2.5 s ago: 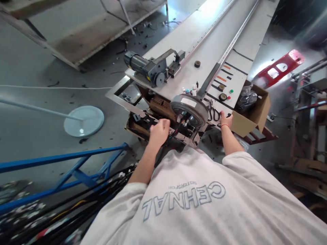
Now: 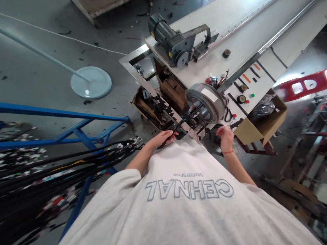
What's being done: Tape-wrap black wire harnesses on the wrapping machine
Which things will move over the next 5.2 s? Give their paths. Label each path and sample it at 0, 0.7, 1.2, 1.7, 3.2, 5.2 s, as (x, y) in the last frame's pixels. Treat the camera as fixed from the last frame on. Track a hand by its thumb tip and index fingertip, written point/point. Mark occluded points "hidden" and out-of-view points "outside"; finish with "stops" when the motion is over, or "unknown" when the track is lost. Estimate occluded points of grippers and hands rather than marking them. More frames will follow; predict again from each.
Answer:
black wire harness with connectors: (178, 127) (182, 125) (186, 121) (186, 120) (189, 123) (196, 115)
left hand: (174, 132)/(176, 136) (184, 123)/(183, 129) (183, 124)/(183, 128) (186, 121)/(185, 121) (187, 127)/(184, 130) (193, 115)/(193, 113)

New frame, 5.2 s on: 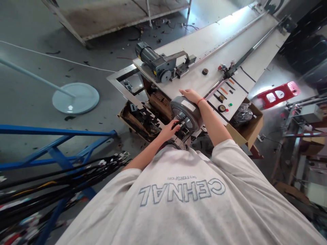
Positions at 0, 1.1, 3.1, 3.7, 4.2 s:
black wire harness with connectors: (178, 123) (164, 112) (175, 129) (171, 138) (171, 128)
black scissors: hidden (186, 142) (204, 121) stops
left hand: (179, 125)/(179, 122) (167, 114)/(162, 114) (174, 125)/(168, 127) (175, 146)/(166, 150) (174, 127)/(172, 132)

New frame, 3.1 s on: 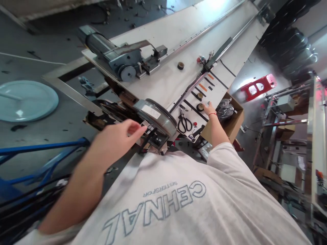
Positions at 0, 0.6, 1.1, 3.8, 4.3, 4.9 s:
black wire harness with connectors: (145, 136) (142, 146) (142, 134) (144, 128) (143, 129) (140, 131)
left hand: (142, 133)/(137, 135) (146, 156)/(137, 161) (145, 133)/(145, 139) (141, 132)/(141, 137) (141, 132)/(142, 138) (136, 141)/(137, 145)
right hand: (203, 104)/(210, 102) (203, 105)/(210, 102) (195, 104)/(196, 98) unknown

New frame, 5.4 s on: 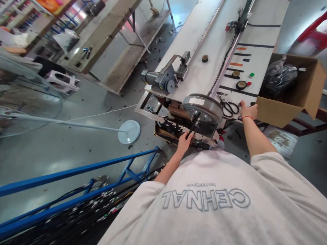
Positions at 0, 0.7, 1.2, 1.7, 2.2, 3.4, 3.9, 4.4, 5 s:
black wire harness with connectors: (192, 128) (192, 129) (188, 140) (190, 133) (192, 130) (189, 136) (192, 131) (190, 132) (188, 137)
left hand: (192, 133)/(193, 137) (194, 134)/(192, 138) (187, 149)/(186, 151) (192, 138)/(190, 142) (195, 130)/(194, 133) (188, 143)/(186, 149) (194, 132)/(192, 138) (193, 134)/(193, 139) (185, 144)/(185, 149)

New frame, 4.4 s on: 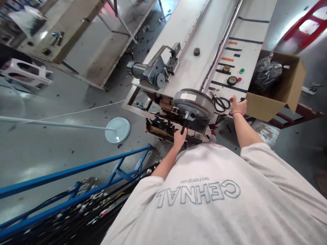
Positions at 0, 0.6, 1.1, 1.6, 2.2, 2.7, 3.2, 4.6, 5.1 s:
black wire harness with connectors: (183, 128) (181, 133) (183, 129) (178, 134) (182, 126) (186, 125) (186, 123) (177, 116) (186, 121)
black scissors: (220, 102) (220, 102) (220, 102) (220, 102) (220, 102) (220, 102) (220, 102) (224, 117) (223, 103)
left hand: (186, 130)/(186, 135) (179, 141)/(178, 145) (182, 136)/(182, 140) (177, 138)/(176, 140) (183, 125)/(184, 129) (188, 123)/(188, 127) (185, 117)/(187, 121) (177, 115)/(176, 120) (184, 126)/(178, 138)
right hand: (234, 96)/(241, 101) (233, 97)/(242, 100) (233, 97)/(242, 100) (233, 97)/(242, 101) (233, 97)/(242, 100) (233, 98)/(243, 98) (168, 85)/(177, 91) (215, 114)/(218, 127) (186, 118)/(190, 125)

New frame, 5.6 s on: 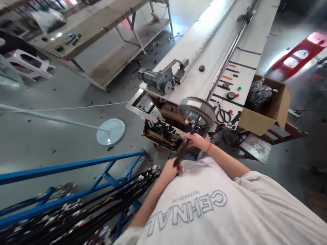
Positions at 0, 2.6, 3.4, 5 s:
black wire harness with connectors: (191, 135) (151, 165) hidden hidden
left hand: (178, 167)/(180, 167) (159, 184)/(176, 174) outside outside
right hand: (184, 132)/(186, 137) (194, 131)/(183, 129) unknown

